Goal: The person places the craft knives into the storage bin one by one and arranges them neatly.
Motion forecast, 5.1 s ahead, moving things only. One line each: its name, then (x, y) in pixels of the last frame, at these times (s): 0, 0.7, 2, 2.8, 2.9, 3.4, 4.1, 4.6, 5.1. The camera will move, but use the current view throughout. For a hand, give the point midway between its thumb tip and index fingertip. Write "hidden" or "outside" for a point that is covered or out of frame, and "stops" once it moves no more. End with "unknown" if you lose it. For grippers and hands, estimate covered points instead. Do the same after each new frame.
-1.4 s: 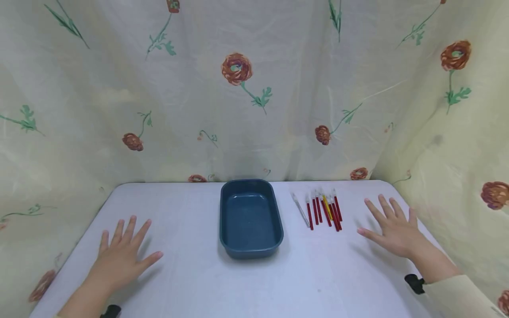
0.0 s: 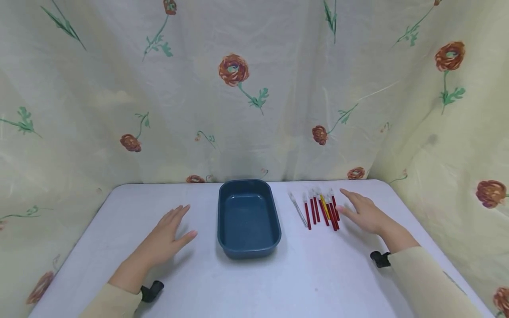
red craft knife with clear cap: (335, 206) (335, 206) (336, 206) (339, 207) (339, 207) (342, 207) (340, 205) (330, 201) (311, 196)
left hand: (203, 214) (221, 210) (233, 217) stops
right hand: (339, 196) (335, 191) (334, 202) (337, 205) (337, 205) (339, 203) (337, 202) (327, 198) (312, 197)

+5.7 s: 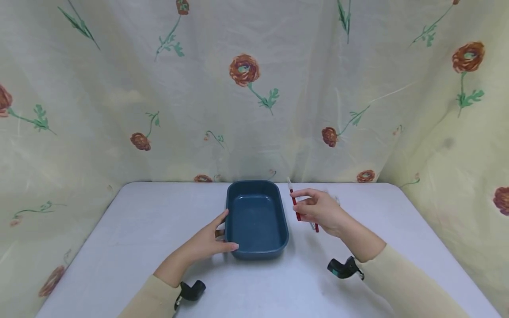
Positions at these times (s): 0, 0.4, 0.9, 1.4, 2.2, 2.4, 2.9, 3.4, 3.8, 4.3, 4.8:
red craft knife with clear cap: (294, 201) (277, 203) (258, 206) (246, 212) (239, 217) (238, 218) stops
right hand: (295, 198) (279, 201) (262, 204) (251, 209) (244, 212) (243, 213) (244, 212) (250, 206) (257, 204) (274, 198) (299, 197)

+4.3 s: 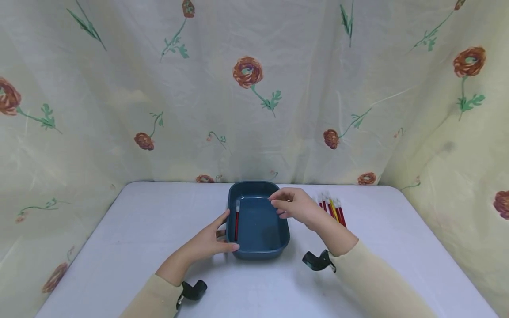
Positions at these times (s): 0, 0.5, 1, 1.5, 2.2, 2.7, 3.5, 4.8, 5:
right hand: (276, 198) (300, 198) (322, 201) (336, 205) (342, 210) (342, 212) (344, 214) (341, 210) (337, 208)

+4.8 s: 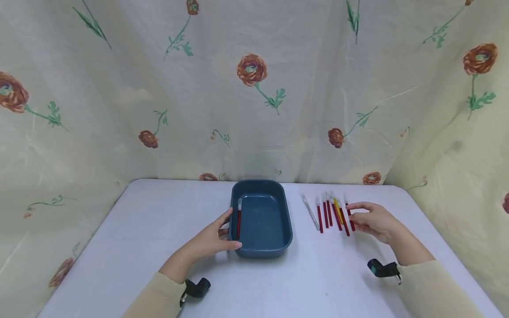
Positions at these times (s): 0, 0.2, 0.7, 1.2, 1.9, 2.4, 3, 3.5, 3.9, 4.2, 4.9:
red craft knife with clear cap: (349, 214) (343, 211) (329, 209) (312, 210) (278, 213) (262, 214) (250, 213) (247, 215) (242, 218) stops
right hand: (345, 210) (341, 208) (328, 205) (310, 205) (280, 208) (266, 210) (255, 209) (252, 210) (250, 211) (250, 212) (255, 210)

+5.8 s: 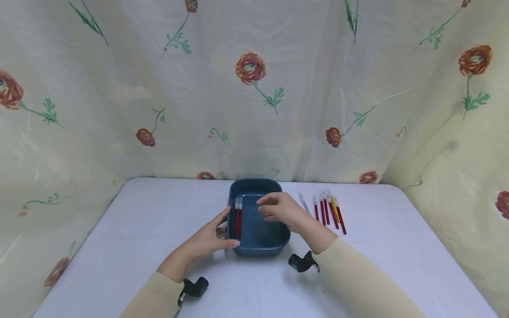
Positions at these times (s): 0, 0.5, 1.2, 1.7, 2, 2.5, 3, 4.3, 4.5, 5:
right hand: (264, 203) (277, 201) (304, 198) (322, 199) (328, 199) (338, 206) (340, 213) (343, 214) stops

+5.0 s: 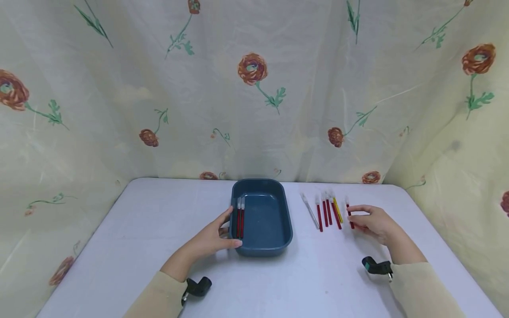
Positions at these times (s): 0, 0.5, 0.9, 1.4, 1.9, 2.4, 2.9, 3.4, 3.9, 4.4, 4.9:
red craft knife with clear cap: (349, 213) (343, 207) (331, 200) (314, 198) (289, 201) (266, 205) (255, 210) (251, 215) (247, 216) stops
right hand: (346, 211) (338, 203) (331, 200) (314, 196) (291, 198) (270, 204) (259, 206) (256, 209) stops

